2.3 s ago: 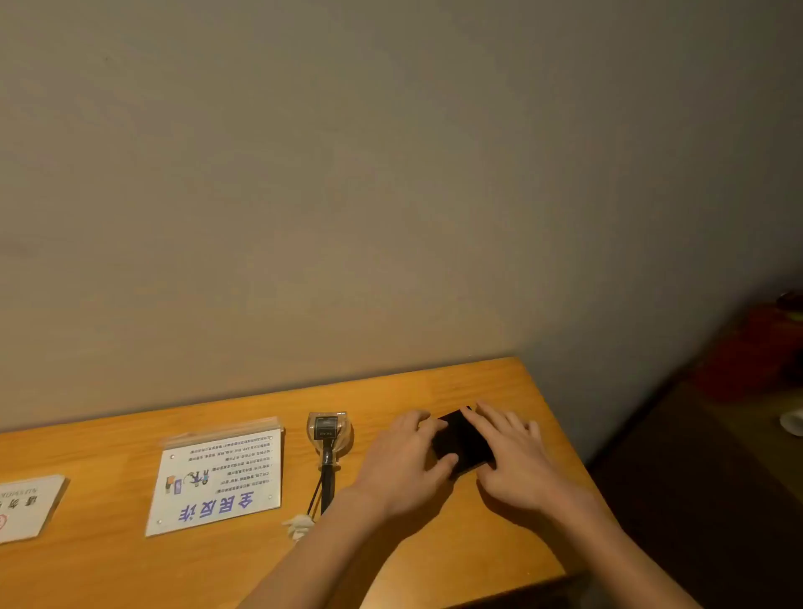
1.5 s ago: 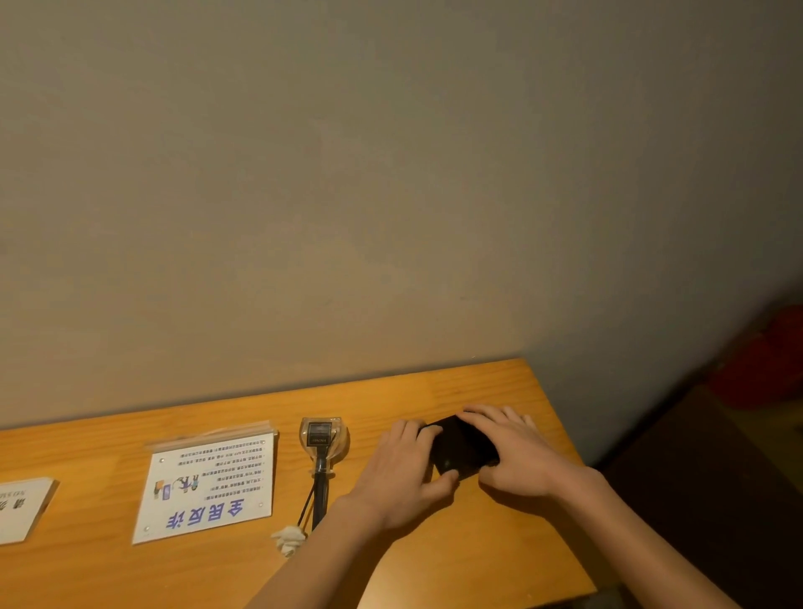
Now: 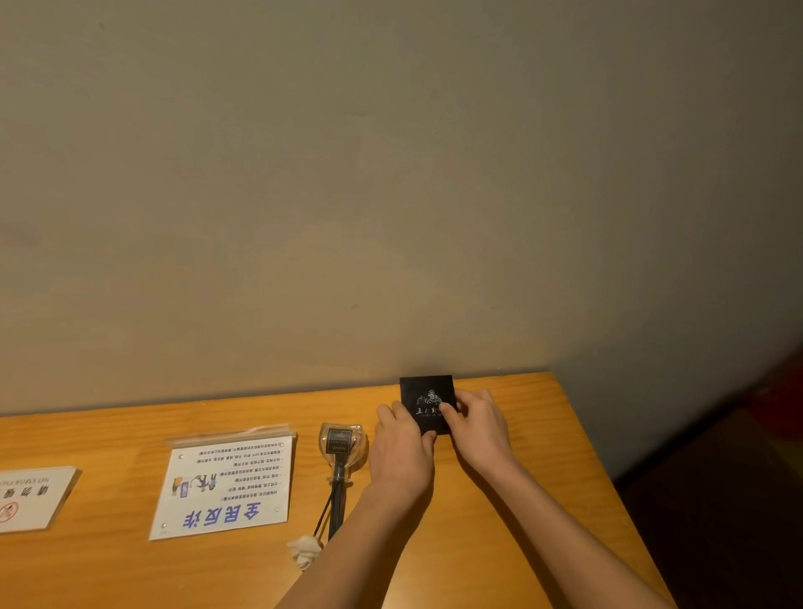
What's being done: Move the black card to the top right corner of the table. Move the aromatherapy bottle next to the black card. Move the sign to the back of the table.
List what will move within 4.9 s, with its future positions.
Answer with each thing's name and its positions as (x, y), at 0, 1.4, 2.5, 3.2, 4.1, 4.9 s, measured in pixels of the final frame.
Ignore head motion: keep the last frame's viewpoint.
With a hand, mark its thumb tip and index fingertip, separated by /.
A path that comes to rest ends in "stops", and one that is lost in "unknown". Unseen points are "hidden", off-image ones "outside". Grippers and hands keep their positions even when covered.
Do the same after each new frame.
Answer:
glass aromatherapy bottle with reeds and white flower: (340, 460) (354, 440) (354, 426) (369, 401) stops
left hand: (433, 424)/(407, 404) (381, 434)/(347, 403) (340, 400)/(358, 421) (349, 408)/(368, 416) (354, 396)/(365, 407) (230, 445)/(232, 445)
right hand: (444, 399)/(451, 386) (366, 458)/(377, 407) (384, 417)/(378, 394) (346, 423)/(351, 396) (356, 415)/(362, 396) (348, 450)/(360, 440)

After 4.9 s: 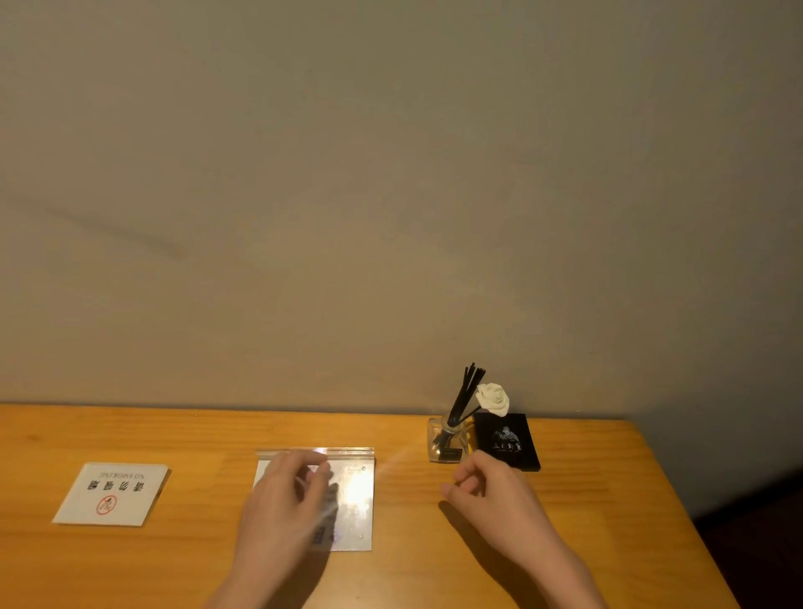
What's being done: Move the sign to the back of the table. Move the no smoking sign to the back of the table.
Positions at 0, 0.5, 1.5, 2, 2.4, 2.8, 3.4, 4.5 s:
acrylic sign with blue Chinese text: (324, 501) (308, 500) (328, 426) (345, 426) (347, 427) (348, 427) (343, 430) (343, 430)
left hand: (325, 467)/(329, 468) (271, 480)/(260, 477) (281, 439)/(292, 440) (307, 420)/(314, 436) (310, 423)/(318, 435) (306, 435)/(302, 419) (160, 474)/(169, 469) (107, 517)/(131, 443)
right hand: (439, 486)/(449, 477) (360, 489)/(360, 483) (376, 431)/(376, 436) (385, 426)/(383, 432) (388, 428)/(386, 431) (384, 437)/(417, 410) (228, 508)/(242, 488) (113, 520)/(152, 449)

